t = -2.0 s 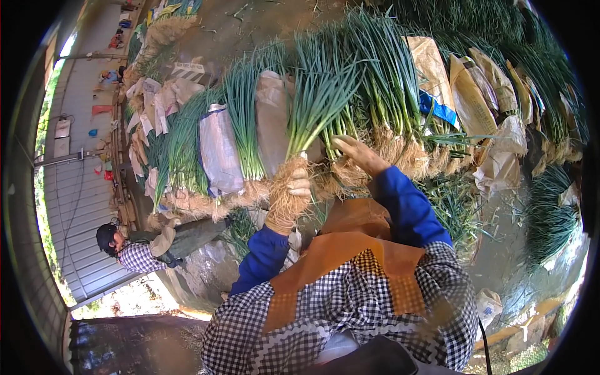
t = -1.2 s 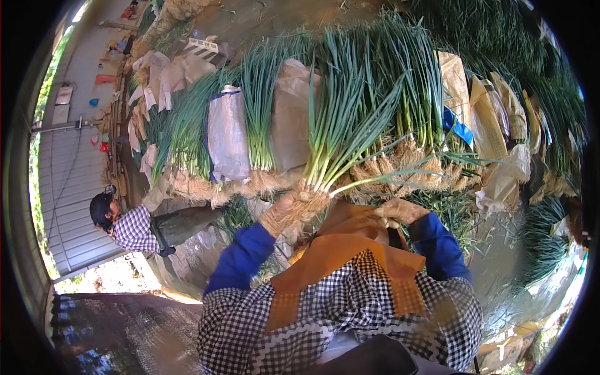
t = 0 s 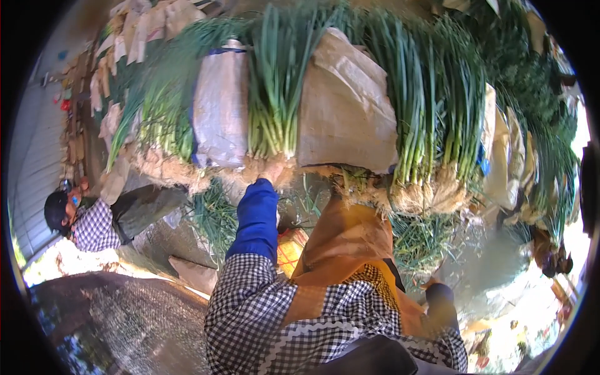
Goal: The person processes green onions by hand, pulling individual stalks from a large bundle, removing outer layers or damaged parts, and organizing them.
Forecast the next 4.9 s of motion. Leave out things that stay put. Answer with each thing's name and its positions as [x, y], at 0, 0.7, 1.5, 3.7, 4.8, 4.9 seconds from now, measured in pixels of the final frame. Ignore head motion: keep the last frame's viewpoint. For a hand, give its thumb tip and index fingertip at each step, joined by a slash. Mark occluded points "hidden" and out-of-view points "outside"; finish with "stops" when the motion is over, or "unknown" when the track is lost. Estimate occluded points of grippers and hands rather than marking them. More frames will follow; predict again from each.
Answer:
bunch of green onions: [277, 98] [289, 103] stops
bunch of green onions: hidden [395, 120] [385, 124] [385, 137] [381, 135] [389, 134]
left hand: [290, 163]/[289, 156] [371, 188]/[370, 177] [384, 199]/[385, 194] stops
right hand: [422, 272]/[426, 273] [403, 164]/[402, 169] [444, 236]/[446, 236] [448, 226]/[446, 227] [430, 245]/[431, 247] [434, 244]/[436, 245]

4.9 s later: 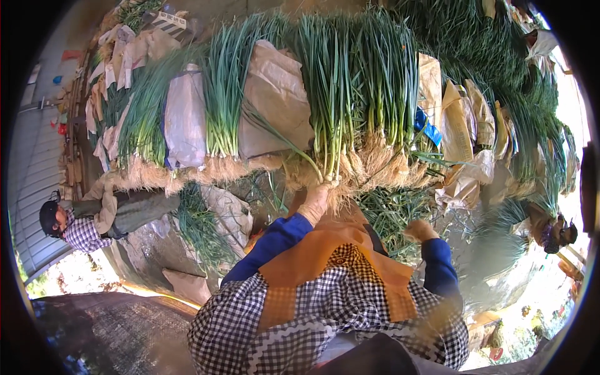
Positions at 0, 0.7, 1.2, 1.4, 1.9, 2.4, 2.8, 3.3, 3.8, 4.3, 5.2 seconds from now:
bunch of green onions: [329, 122] [339, 134] [340, 137] [332, 134] [329, 132] [306, 128] [315, 132] [320, 132] [318, 131] stops
left hand: [331, 182]/[332, 178] [339, 186]/[347, 187] [344, 194]/[347, 192] [333, 187]/[336, 185] [328, 186]/[331, 183] [331, 183]/[330, 178] [335, 182]/[341, 182] [328, 187]/[334, 189] [320, 182]/[324, 180] [325, 192]/[325, 193] [320, 183]/[323, 181]
right hand: [398, 228]/[401, 229] [351, 147]/[342, 153] [351, 176]/[359, 182] [380, 208]/[382, 215] [333, 165]/[341, 170] [343, 154]/[345, 157] [345, 172]/[346, 179] [338, 159]/[337, 162] [353, 169]/[345, 173] [341, 153]/[349, 141] [348, 215]/[346, 208]

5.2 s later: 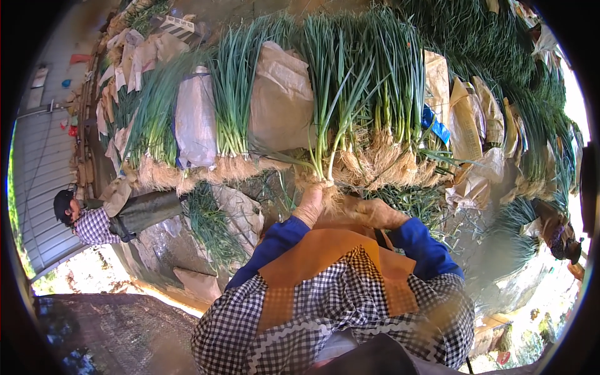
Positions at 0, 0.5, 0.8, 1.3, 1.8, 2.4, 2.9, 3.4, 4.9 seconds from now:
bunch of green onions: [325, 129] [325, 126] [325, 118] [337, 131] [289, 109] [307, 128] [316, 131] [316, 127] [317, 125]
left hand: [331, 182]/[334, 180] [323, 179]/[333, 177] [322, 178]/[329, 176] [337, 184]/[344, 190] [315, 159]/[314, 155] [329, 170]/[330, 165] [326, 181]/[329, 178] [323, 171]/[329, 170] [322, 169]/[325, 167]
right hand: [358, 213]/[356, 207] [340, 180]/[345, 189] [372, 189]/[378, 203] [342, 204]/[344, 207] [352, 141]/[363, 137] [377, 221]/[389, 218] [335, 137]/[327, 144] [372, 199]/[370, 210] [367, 218]/[370, 214]

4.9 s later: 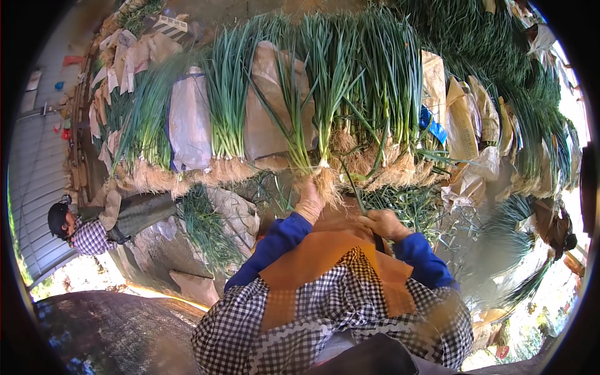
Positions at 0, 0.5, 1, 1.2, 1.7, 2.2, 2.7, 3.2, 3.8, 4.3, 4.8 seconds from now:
bunch of green onions: [313, 127] [320, 135] [327, 125] [322, 121] [330, 130] [328, 130] [336, 135] [334, 125] [326, 129] [330, 116] [319, 123]
left hand: [320, 171]/[323, 169] [334, 179]/[336, 175] [326, 172]/[334, 175] [316, 173]/[329, 171] [342, 181]/[352, 181] [338, 179]/[347, 179] [348, 184]/[355, 183] [344, 174]/[350, 171] [326, 172]/[334, 173] [322, 167]/[339, 165] [324, 177]/[331, 166]
right hand: [365, 219]/[368, 215] [341, 161]/[345, 168] [391, 183]/[399, 182] [374, 152]/[384, 152] [374, 194]/[373, 195] [361, 140]/[363, 146] [365, 157]/[366, 157] [355, 171]/[358, 172] [339, 191]/[349, 194] [348, 173]/[342, 168] [377, 122]/[389, 126]

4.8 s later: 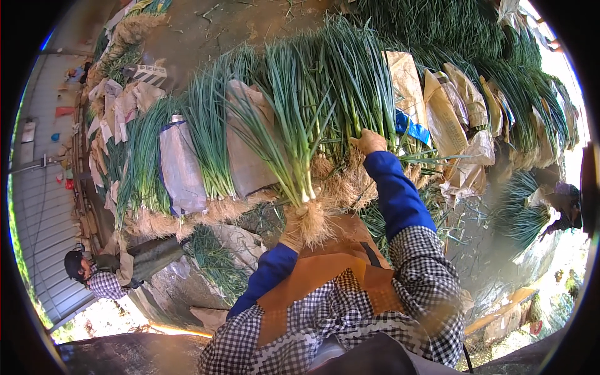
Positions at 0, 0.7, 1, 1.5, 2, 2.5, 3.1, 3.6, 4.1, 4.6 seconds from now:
bunch of green onions: [291, 155] [308, 165] [309, 162] [306, 161] [294, 157] [301, 163] [304, 159] [303, 158] [303, 163] [300, 164]
left hand: [305, 206]/[311, 194] [327, 207]/[331, 203] [324, 207]/[329, 201] [322, 207]/[323, 200] [305, 202]/[313, 197] [313, 209]/[323, 206] [311, 204]/[322, 197] [312, 205]/[321, 196] [324, 211]/[329, 209] [311, 206]/[323, 202]
right hand: [351, 138]/[365, 139] [339, 198]/[346, 200] [364, 203]/[372, 198] [371, 233]/[374, 231] [342, 235]/[341, 230] [328, 170]/[331, 167] [353, 188]/[347, 181] [343, 187]/[337, 183] [327, 174]/[331, 176] [340, 183]/[337, 185]

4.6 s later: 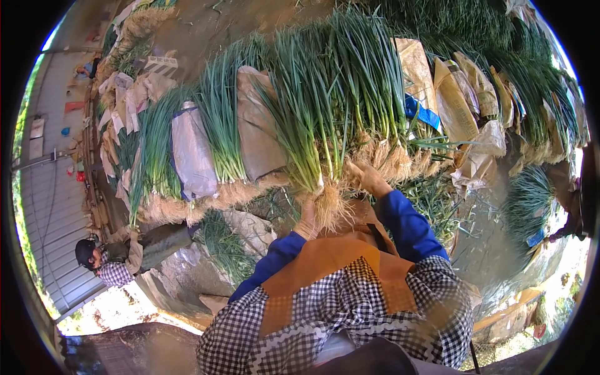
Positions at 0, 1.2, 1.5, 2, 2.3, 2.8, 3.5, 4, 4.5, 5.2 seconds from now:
bunch of green onions: [309, 145] [304, 141] [306, 143] [312, 135] [322, 138] [315, 142] [311, 139] [299, 125] [301, 111] [101, 99]
left hand: [320, 188]/[332, 185] [314, 188]/[327, 182] [319, 190]/[327, 186] [323, 179]/[331, 177] [332, 183]/[339, 180] [331, 187]/[336, 184] [322, 181]/[328, 176] [297, 172]/[310, 168] [266, 150]/[286, 139] [84, 116]/[98, 100]
right hand: [349, 164]/[347, 168] [366, 196]/[365, 192] [335, 171]/[336, 172] [370, 188]/[376, 187] [348, 156]/[349, 150] [343, 156]/[350, 155] [385, 219]/[394, 219] [350, 187]/[356, 200] [317, 185]/[313, 185] [381, 188]/[382, 200]

